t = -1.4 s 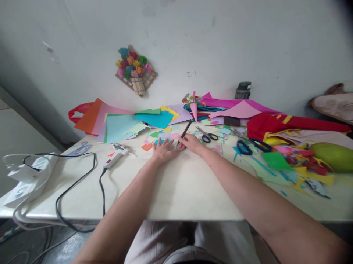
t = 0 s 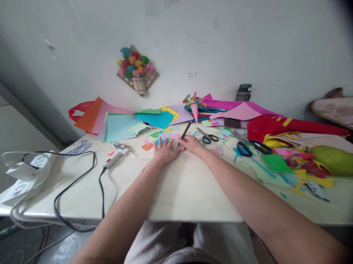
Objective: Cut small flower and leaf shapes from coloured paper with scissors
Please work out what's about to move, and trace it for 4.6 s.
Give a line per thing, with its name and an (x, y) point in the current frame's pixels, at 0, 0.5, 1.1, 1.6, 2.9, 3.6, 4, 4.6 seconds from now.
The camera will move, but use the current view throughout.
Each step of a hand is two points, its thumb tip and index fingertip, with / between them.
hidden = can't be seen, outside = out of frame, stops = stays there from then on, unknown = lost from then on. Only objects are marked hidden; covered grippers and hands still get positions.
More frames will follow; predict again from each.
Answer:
black pen: (186, 131) (187, 130) (189, 130) (188, 130) (189, 129) (190, 129) (193, 129) (194, 132)
right hand: (176, 139)/(177, 141) (178, 139)/(178, 141) (179, 138)/(180, 140) (180, 138)/(179, 140) (180, 138)/(180, 139) (182, 137)/(181, 140) (182, 134)/(182, 138) (189, 133)/(186, 132)

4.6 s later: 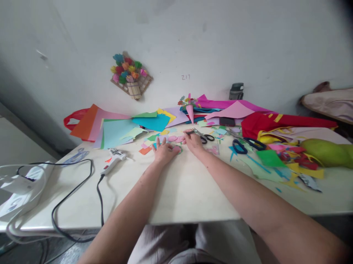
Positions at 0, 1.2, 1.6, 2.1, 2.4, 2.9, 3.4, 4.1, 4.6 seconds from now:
black pen: (190, 133) (189, 140) (198, 134) (212, 125) (211, 125) (209, 126) (203, 132) (200, 137) (206, 138)
pink paper flower: (176, 149) (177, 144) (188, 133) (202, 124) (201, 124) (199, 125) (197, 129) (193, 131) (196, 132)
round green paper piece: (180, 150) (182, 149) (178, 145) (178, 144) (179, 144) (189, 142) (195, 143) stops
left hand: (180, 150)/(175, 150) (178, 148)/(175, 152) (177, 147)/(175, 151) (175, 147)/(175, 152) (176, 146)/(174, 149) (185, 142)/(184, 144) (171, 139)/(167, 136) (182, 140)/(187, 136) (179, 135)/(183, 133)
right hand: (185, 134)/(182, 134) (175, 141)/(175, 144) (188, 128)/(188, 132) (203, 118)/(200, 122) unknown

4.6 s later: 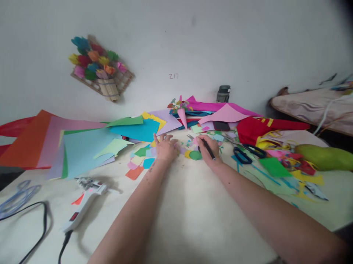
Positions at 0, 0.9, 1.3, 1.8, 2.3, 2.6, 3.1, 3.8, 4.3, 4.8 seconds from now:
black pen: (208, 149) (215, 139) (218, 136) (213, 137) (213, 137) (217, 136) (210, 140) (195, 149) stops
pink paper flower: (196, 142) (204, 131) (206, 128) (200, 138) (200, 137) (204, 136) (197, 140) (184, 150) stops
round yellow paper piece: hidden hidden hidden hidden (159, 143) (159, 143) (159, 143) (157, 142) (145, 140) (136, 142)
left hand: (175, 145)/(179, 142) (182, 152)/(179, 152) (179, 141)/(177, 142) (193, 144)/(190, 144) (155, 149)/(154, 146) (154, 152)/(153, 148) (155, 144)/(150, 144) (153, 142)/(151, 145) (142, 141)/(142, 142) (133, 143)/(132, 144)
right hand: (197, 137)/(195, 140) (206, 127)/(202, 130) (209, 124)/(205, 127) (201, 133)/(201, 136) (200, 132)/(199, 134) (206, 131)/(204, 133) (198, 135)/(197, 138) (185, 145)/(183, 148) stops

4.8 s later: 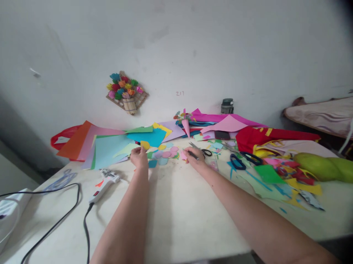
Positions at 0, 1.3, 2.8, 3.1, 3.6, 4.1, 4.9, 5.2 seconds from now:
black pen: (192, 155) (188, 158) (191, 155) (199, 150) (200, 150) (190, 158) (184, 166) (183, 164)
pink paper flower: (184, 155) (184, 156) (189, 149) (195, 144) (193, 145) (183, 155) (179, 167) (180, 168)
round yellow paper piece: (145, 145) (162, 149) stops
small green paper piece: hidden hidden (148, 153) (143, 145) (167, 162) (167, 162) (169, 163) (165, 157)
left hand: (143, 146)/(142, 147) (147, 152)/(145, 149) (146, 152)/(145, 154) (142, 147)/(140, 145) (166, 160)/(164, 154) (160, 160)/(160, 155) (167, 162)/(163, 160) (164, 155)/(160, 156)
right hand: (184, 151)/(182, 154) (184, 151)/(183, 154) (190, 145)/(189, 148) (196, 139)/(195, 142) (194, 141)/(193, 144) (183, 150)/(184, 153) (177, 163)/(175, 164) (179, 156)/(178, 157)

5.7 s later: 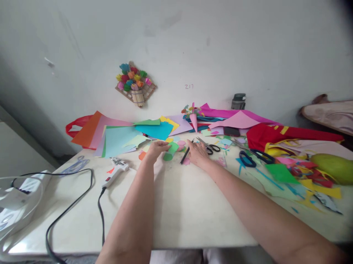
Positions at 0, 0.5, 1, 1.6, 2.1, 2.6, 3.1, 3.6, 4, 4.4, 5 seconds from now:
black pen: (185, 155) (191, 162) stops
small black-handled scissors: (209, 147) (209, 147) (209, 147) (209, 147) (208, 145) (209, 144) (194, 143) (192, 152) stops
small green paper piece: (173, 148) (179, 149) (172, 150) (182, 149) (176, 146) stops
left hand: (172, 146)/(169, 145) (179, 146)/(173, 149) (172, 145)/(169, 147) (185, 148)/(179, 151) (180, 143)/(176, 144) (179, 145)/(176, 146) stops
right hand: (191, 153)/(187, 140) (184, 145)/(185, 151) (188, 146)/(189, 148) (185, 146)/(185, 149) (209, 148)/(208, 143) (211, 145)/(209, 142) (188, 145)/(188, 144) (182, 151)/(185, 155) (183, 151)/(182, 155) (182, 151)/(186, 156) (183, 153)/(186, 155)

